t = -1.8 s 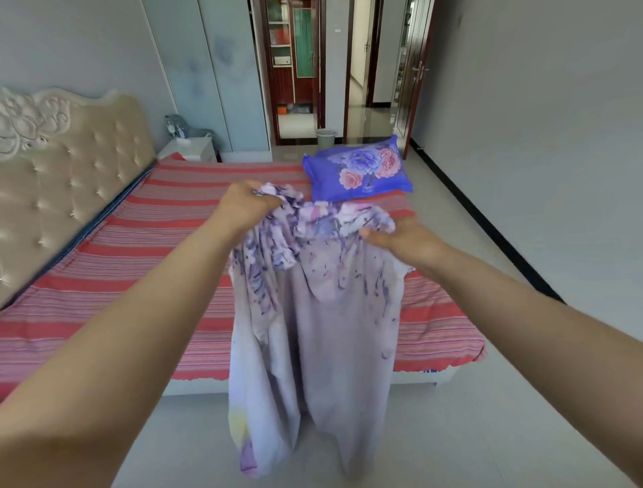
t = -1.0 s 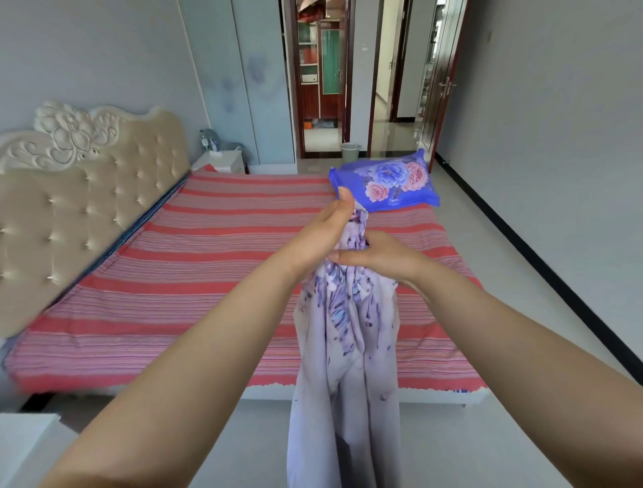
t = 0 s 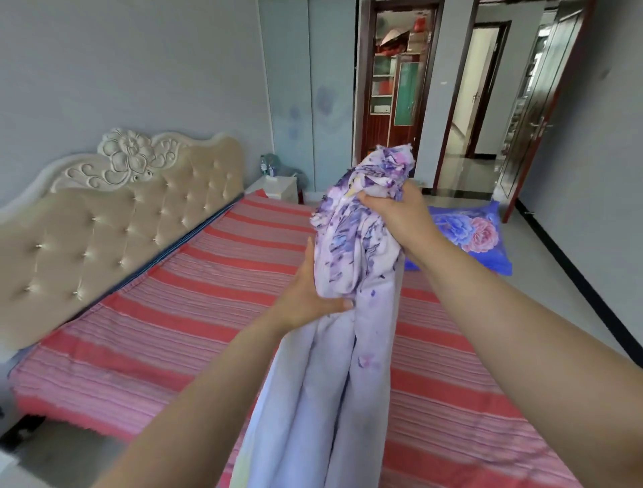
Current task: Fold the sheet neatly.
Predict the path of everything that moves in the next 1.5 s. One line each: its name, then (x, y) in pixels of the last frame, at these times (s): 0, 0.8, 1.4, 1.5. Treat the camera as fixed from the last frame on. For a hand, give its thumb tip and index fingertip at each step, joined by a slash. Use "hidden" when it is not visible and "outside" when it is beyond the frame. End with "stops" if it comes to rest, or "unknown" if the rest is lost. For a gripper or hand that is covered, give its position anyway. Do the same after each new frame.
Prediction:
pale lavender floral sheet: (337, 322) (349, 255) (329, 372) (333, 377)
left hand: (359, 302)/(321, 236) (338, 208)/(332, 201) (277, 395)/(272, 399) (272, 412)/(272, 414)
right hand: (357, 196)/(362, 180) (350, 176)/(353, 161) (325, 370)/(317, 366) (322, 384)/(319, 383)

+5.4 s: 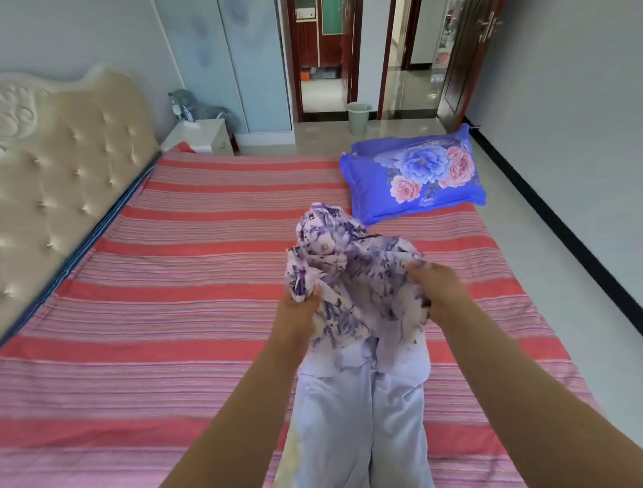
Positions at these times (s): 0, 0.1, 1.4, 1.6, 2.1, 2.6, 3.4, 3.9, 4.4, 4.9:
pale lavender floral sheet: (360, 352) (366, 365) (430, 393) (403, 362) (407, 373) (438, 381) (445, 388) (446, 407) (415, 451) outside
left hand: (322, 284)/(324, 279) (345, 292)/(345, 287) (461, 347)/(414, 330) (435, 373)/(424, 367) (356, 329)/(356, 337) (395, 292)/(413, 317) (420, 322)/(429, 308) (394, 321)/(402, 337) (327, 347)/(322, 391) outside
right hand: (409, 271)/(408, 274) (391, 285)/(385, 282) (428, 300)/(416, 299) (409, 290)/(399, 285) (419, 251)/(421, 274) (422, 306)/(405, 291) (422, 296)/(417, 293) (416, 310)/(417, 300) (437, 363)/(435, 318) outside/(415, 478)

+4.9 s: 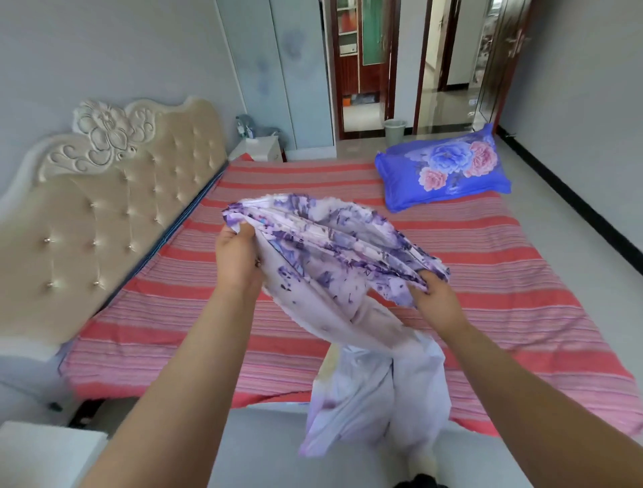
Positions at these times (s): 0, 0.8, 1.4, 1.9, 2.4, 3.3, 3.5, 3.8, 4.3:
pale lavender floral sheet: (357, 317) (361, 394) (440, 476) (465, 467) (443, 476) (434, 409) (403, 274) (384, 138) (372, 49)
left hand: (253, 229)/(244, 240) (204, 154)/(238, 197) (334, 236)/(361, 257) (198, 290)/(205, 279) (174, 295)/(181, 286) (232, 243)/(229, 236) (123, 56)/(105, 15) outside outside
right hand: (409, 283)/(408, 275) (561, 482)/(552, 436) outside outside outside outside outside outside outside

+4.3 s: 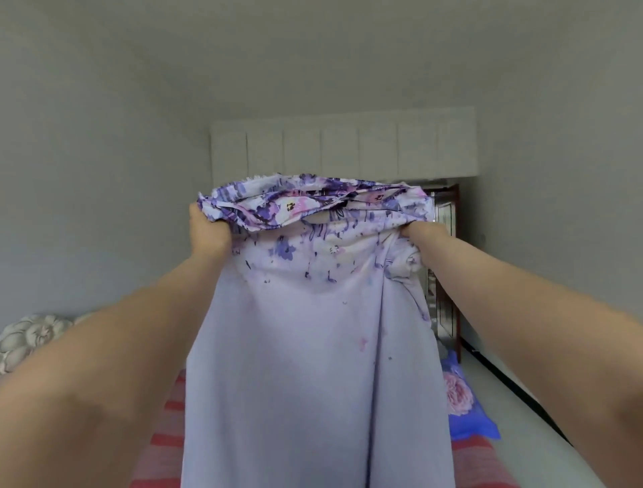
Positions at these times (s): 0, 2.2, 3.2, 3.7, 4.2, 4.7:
pale lavender floral sheet: (316, 327) outside outside outside outside outside
left hand: (218, 223)/(215, 204) outside outside outside outside outside
right hand: (400, 231)/(406, 232) outside outside outside outside outside

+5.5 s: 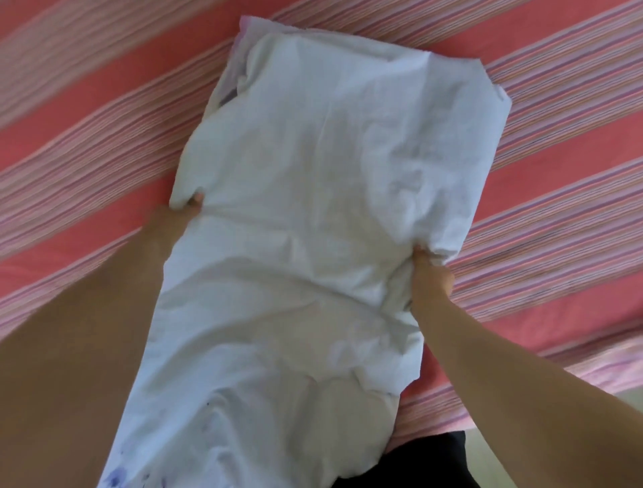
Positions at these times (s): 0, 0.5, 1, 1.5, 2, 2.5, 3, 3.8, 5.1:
pale lavender floral sheet: (306, 257) (255, 410) (233, 416) (239, 416) (251, 410) (260, 411) (279, 382) (280, 398) (297, 332)
left hand: (205, 190)/(187, 199) (111, 455)/(78, 455) (304, 379)/(292, 330) (320, 360)/(323, 359) (325, 344)/(316, 342) (290, 336)/(259, 317) (244, 311)/(209, 292) (245, 344)/(254, 324) (152, 164)/(154, 157)
right hand: (419, 242)/(419, 267) (372, 487)/(386, 481) (336, 309)/(361, 262) (348, 381)/(343, 345) (370, 318)/(379, 294) (405, 308)/(422, 313) (375, 299)/(384, 274) (387, 292)/(381, 284) (489, 218)/(495, 224)

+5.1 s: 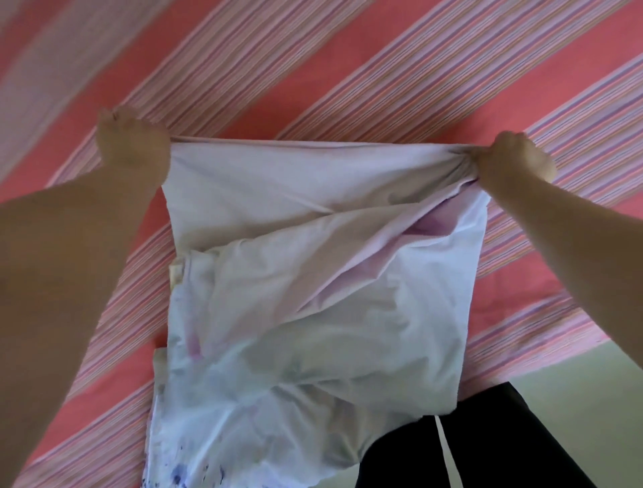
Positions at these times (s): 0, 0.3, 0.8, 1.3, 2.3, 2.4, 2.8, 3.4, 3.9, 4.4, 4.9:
pale lavender floral sheet: (316, 302) (329, 268) (344, 246) (346, 236) (351, 244) (345, 243) (342, 231) (331, 227) (332, 228) (328, 224) (328, 224)
left hand: (144, 164)/(145, 158) (192, 132)/(162, 87) (380, 180)/(356, 149) (379, 151)/(357, 155) (252, 82)/(241, 81) (240, 75)/(222, 73) (228, 100)/(230, 117) (249, 108)/(241, 132) (214, 82)/(244, 117) (245, 107)/(252, 125) (241, 96)/(209, 99)
right hand: (493, 146)/(502, 152) (518, 92)/(528, 91) (428, 141)/(441, 145) (469, 130)/(454, 130) (480, 90)/(497, 84) (468, 90)/(493, 75) (390, 95)/(403, 65) (363, 109)/(374, 79) (367, 108)/(373, 74) stops

